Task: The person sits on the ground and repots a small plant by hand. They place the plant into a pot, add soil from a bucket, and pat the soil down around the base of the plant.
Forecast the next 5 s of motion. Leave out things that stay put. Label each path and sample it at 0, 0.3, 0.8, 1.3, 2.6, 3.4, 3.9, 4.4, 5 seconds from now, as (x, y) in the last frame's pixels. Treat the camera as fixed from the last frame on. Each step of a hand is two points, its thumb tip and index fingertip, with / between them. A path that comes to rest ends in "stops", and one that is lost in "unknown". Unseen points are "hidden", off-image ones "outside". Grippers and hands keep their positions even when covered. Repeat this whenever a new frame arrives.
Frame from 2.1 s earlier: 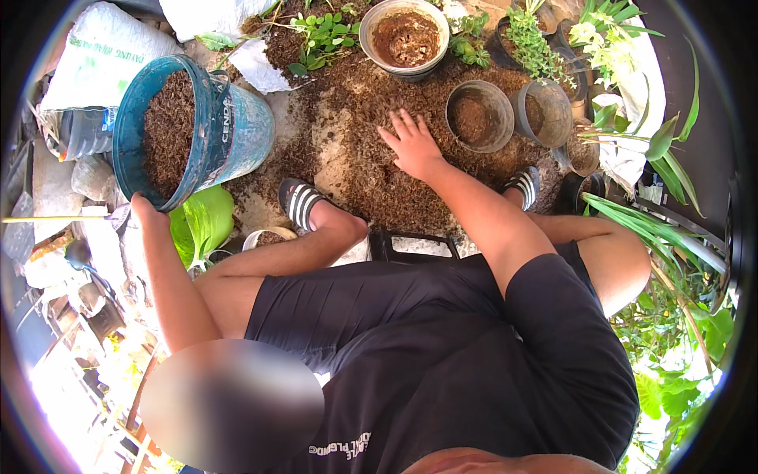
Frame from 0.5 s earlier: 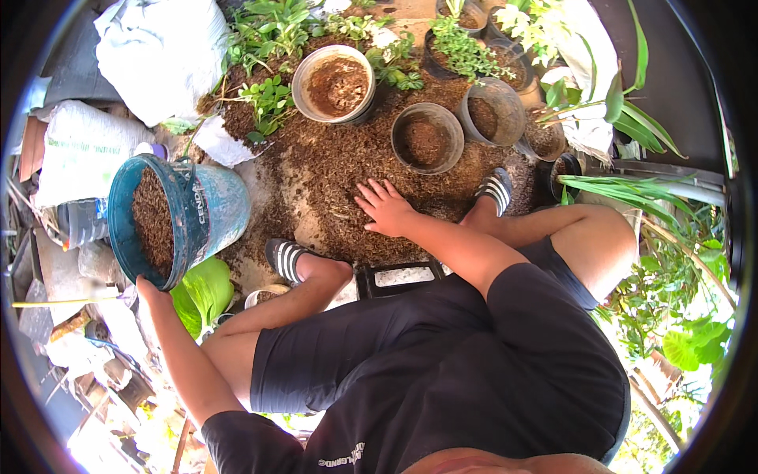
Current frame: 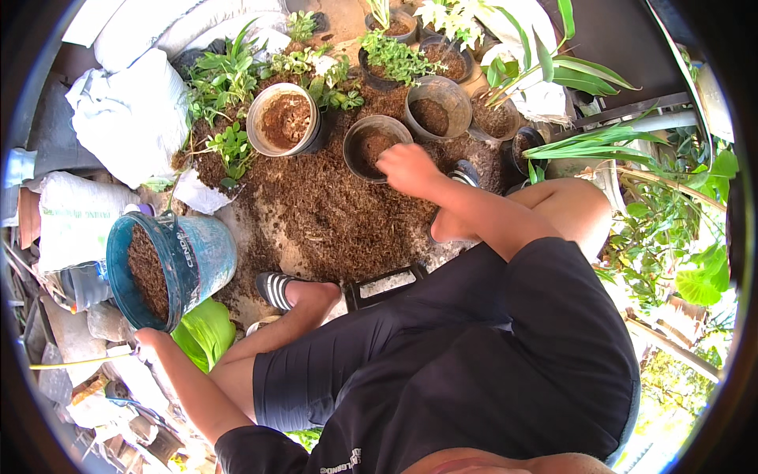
dark plastic pot: (377, 148) (374, 148) (344, 156) (374, 147) (382, 148) stops
plant with long green strap leaves: (231, 69) (231, 69) (231, 69) (231, 69) (231, 69) (231, 69) (231, 69) (237, 68) (259, 31)
small leafy plant cutting: hidden hidden hidden hidden (242, 86) (185, 111) (198, 149) (198, 149) hidden
left hand: (133, 311)/(137, 311) (127, 302)/(123, 315) (249, 288)/(235, 269) (271, 269)/(254, 248) (253, 98)/(240, 101) (185, 121)/(190, 120) (227, 117)/(222, 116) (256, 89)/(237, 92) (266, 56)/(265, 56)
right hand: (394, 176)/(385, 166) (399, 160)/(408, 159) (383, 161)/(380, 161) (403, 159)/(401, 158) (402, 219)/(388, 184) (400, 215)/(381, 168) (411, 220)/(393, 172) (408, 198)/(391, 154) (411, 204)/(386, 154)

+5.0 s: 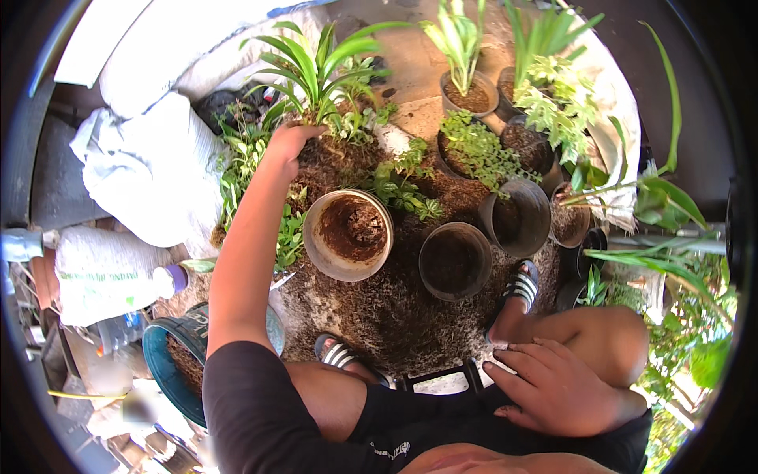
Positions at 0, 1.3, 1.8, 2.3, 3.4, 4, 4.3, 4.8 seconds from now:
dark plastic pot: (455, 261) (455, 261) (455, 261) (455, 261) (446, 258) (424, 280) (374, 317) (365, 318)
plant with long green strap leaves: (316, 92) (449, 231) (464, 239) (463, 232) (442, 236) (404, 258) (341, 311) (340, 314)
left hand: (325, 125)/(322, 122) (447, 244)/(437, 225) (455, 222)/(458, 222) (446, 234)/(443, 220) (438, 238)/(439, 226) (409, 261)/(395, 238) (364, 299)/(346, 281) (333, 301)/(335, 289)
right hand: (504, 415)/(494, 368) (518, 428)/(520, 398) (512, 385)/(521, 361) (480, 333)/(489, 312) (465, 274)/(473, 259) (442, 258)/(448, 259) (395, 297)/(395, 291) (396, 298)/(403, 293)

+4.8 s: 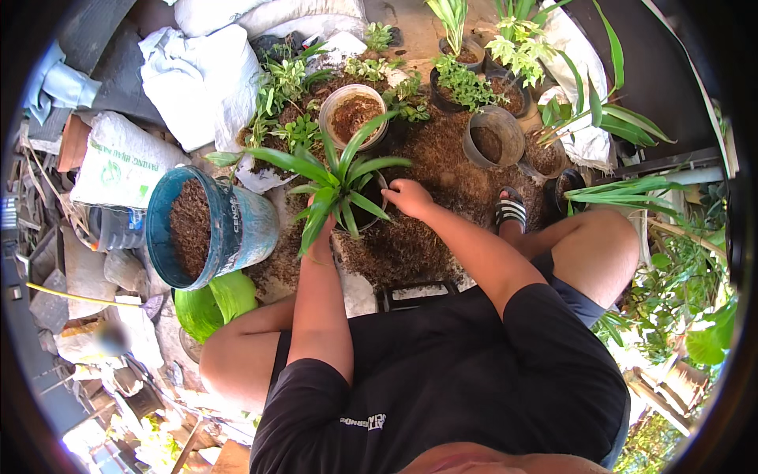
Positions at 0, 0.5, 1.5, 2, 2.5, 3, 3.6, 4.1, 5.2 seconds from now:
dark plastic pot: (358, 201) (370, 189) stops
plant with long green strap leaves: (338, 185) (358, 173) (355, 168) (361, 165) (356, 170) (358, 171) (360, 163) (361, 179) (382, 198)
left hand: (333, 186)/(336, 177) (350, 174)/(357, 175) (351, 168)/(358, 167) (349, 165)/(359, 163) (348, 169)/(357, 167) (358, 177)/(359, 175) (356, 169)/(360, 169) (358, 176)/(362, 171) (364, 184)/(370, 178)
right hand: (387, 191)/(394, 194) (415, 197)/(429, 180) (391, 189)/(410, 169) (391, 171)/(392, 165) (423, 247)/(426, 236) (383, 261)/(358, 247) (415, 251)/(405, 244) (392, 164)/(395, 149) (344, 152)/(346, 156)

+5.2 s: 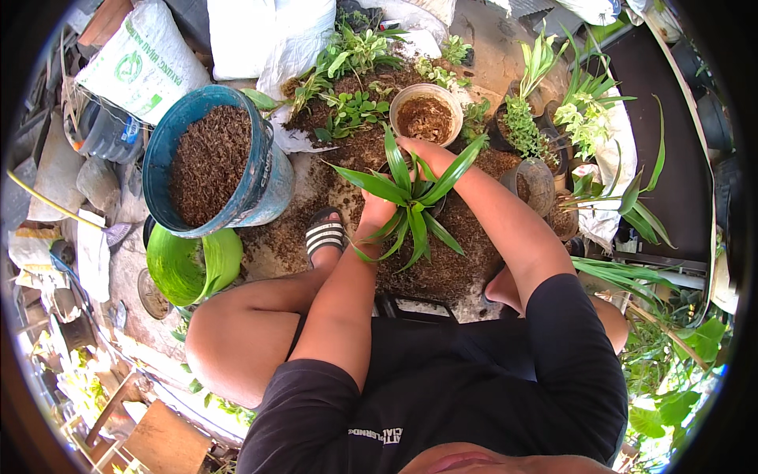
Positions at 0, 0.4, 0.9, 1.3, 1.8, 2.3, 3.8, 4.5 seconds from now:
plant with long green strap leaves: (412, 204) (407, 187) (404, 179) (399, 175) (391, 169) (421, 166) (419, 174) (403, 174)
left hand: (400, 184)/(406, 180) (395, 184)/(392, 169) (401, 186)/(396, 179) (399, 188)/(393, 180) (389, 170)/(394, 167) (404, 175)/(402, 166) (397, 180)/(391, 175) (395, 177)/(397, 168)
right hand: (397, 145)/(392, 149) (455, 164)/(456, 153) (414, 243)/(438, 216) (384, 262)/(374, 235) (404, 261)/(395, 255) (406, 202)/(406, 189) (414, 233)/(411, 221) (428, 280)/(408, 265)

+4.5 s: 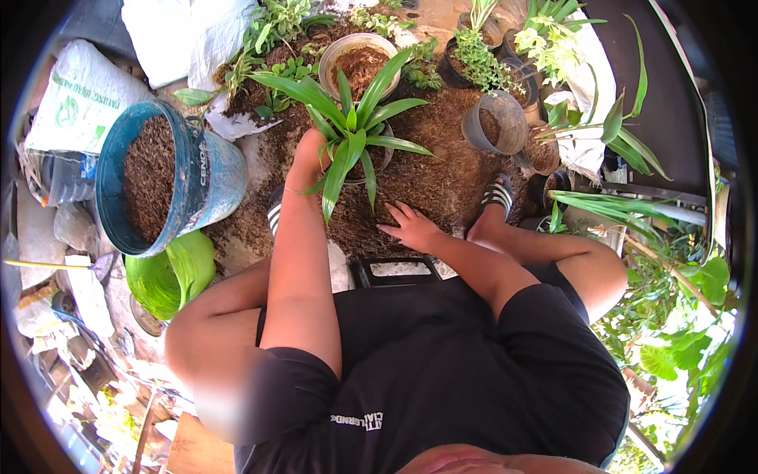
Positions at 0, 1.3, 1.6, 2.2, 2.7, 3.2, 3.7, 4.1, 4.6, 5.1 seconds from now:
left hand: (345, 137)/(347, 128) (335, 129)/(344, 127) (336, 127)/(345, 126) (329, 130)/(334, 125) (337, 133)/(345, 129) (327, 129)/(335, 128) (341, 142)/(341, 143) (346, 140)/(344, 142) stops
right hand: (404, 237)/(380, 225) (378, 180)/(376, 153) (365, 182)/(368, 160) (362, 170)/(363, 153) (332, 187)/(332, 180) (323, 191)/(329, 175) (361, 207)/(358, 176) (386, 201)/(368, 176) (344, 195)/(342, 185) (350, 179)/(347, 168)

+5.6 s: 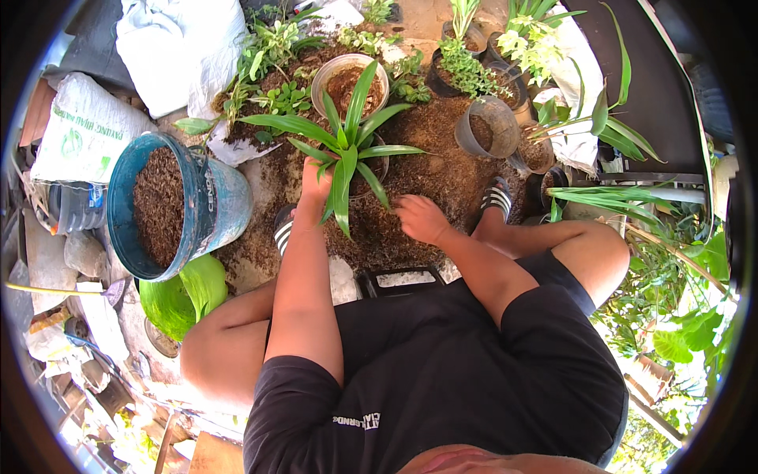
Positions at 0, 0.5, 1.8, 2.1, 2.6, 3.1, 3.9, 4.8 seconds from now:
plant with long green strap leaves: (347, 148) (337, 153) (377, 132) (379, 142) stops
left hand: (345, 160)/(344, 160) (339, 173)/(335, 156) (377, 146)/(363, 148) (366, 147)/(353, 152) (361, 142)/(350, 152) stops
right hand: (404, 220)/(396, 207) (388, 190)/(383, 160) (364, 163)/(372, 160) (365, 192)/(382, 183) (359, 183)/(359, 170) (336, 201)/(351, 187) (347, 177)/(361, 155) (354, 176)/(358, 166)

